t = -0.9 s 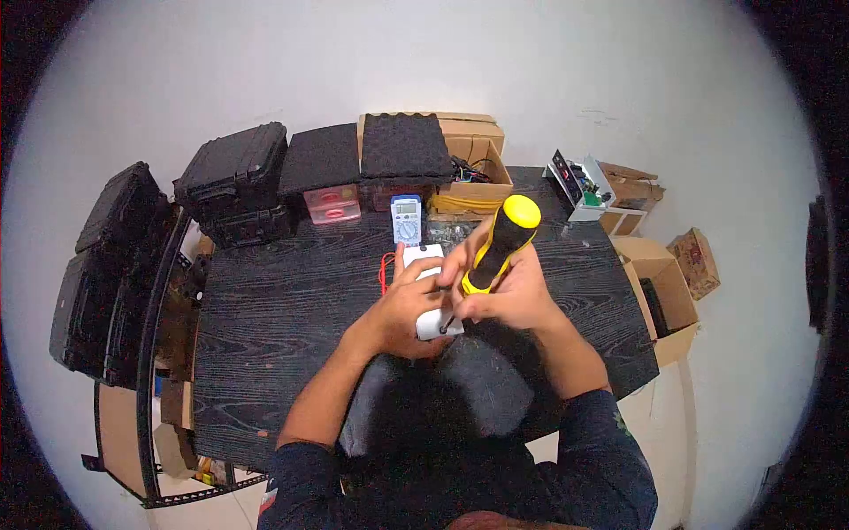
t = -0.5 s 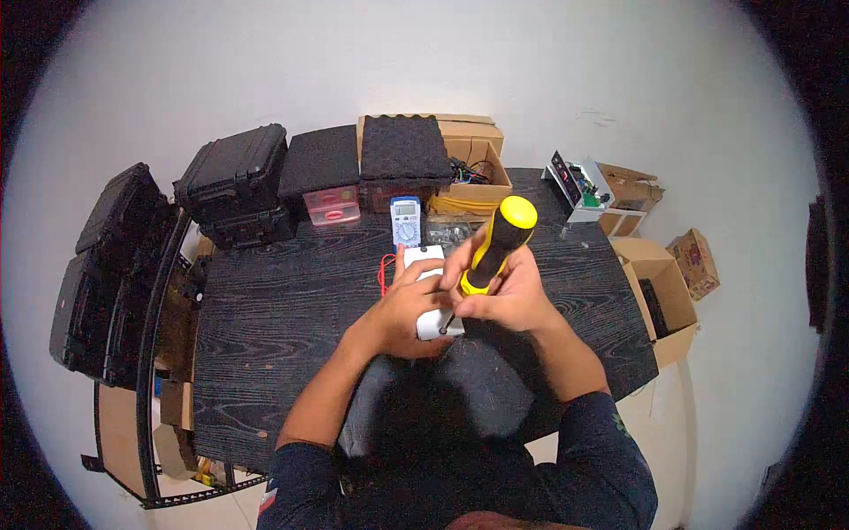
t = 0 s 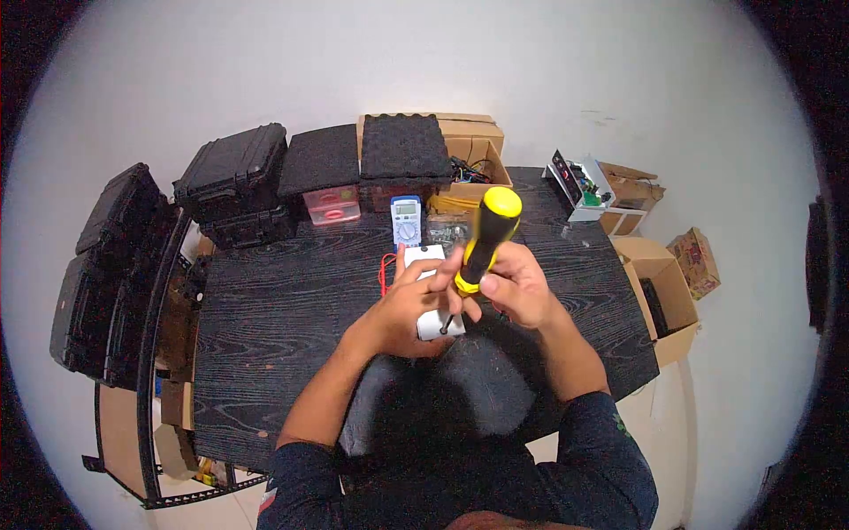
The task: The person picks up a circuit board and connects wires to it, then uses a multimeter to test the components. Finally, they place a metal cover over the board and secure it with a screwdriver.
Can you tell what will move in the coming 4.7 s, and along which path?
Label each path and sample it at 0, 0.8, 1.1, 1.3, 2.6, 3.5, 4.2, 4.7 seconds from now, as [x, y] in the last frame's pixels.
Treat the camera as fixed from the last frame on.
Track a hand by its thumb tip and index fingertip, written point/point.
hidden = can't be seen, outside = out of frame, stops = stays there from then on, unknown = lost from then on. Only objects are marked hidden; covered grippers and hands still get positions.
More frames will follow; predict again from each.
yellow and black screwdriver: [475, 264] [473, 262] [482, 273] [473, 271] [502, 233] [516, 264] stops
white metal device enclosure: [430, 297] [429, 296] [429, 297] [429, 298] [436, 296] [424, 300] [396, 328] [432, 348]
left hand: [442, 342]/[461, 308] [444, 343]/[461, 307] [445, 344]/[462, 306] [443, 344]/[460, 308] [437, 337]/[460, 306] [418, 340]/[449, 302] [352, 349]/[348, 290] [401, 390]/[373, 317]
right hand: [471, 302]/[454, 254] [476, 292]/[454, 252] [473, 304]/[456, 258] [459, 305]/[450, 262] [495, 238]/[491, 217] [467, 307]/[470, 296] [441, 338]/[446, 332] [477, 362]/[484, 344]

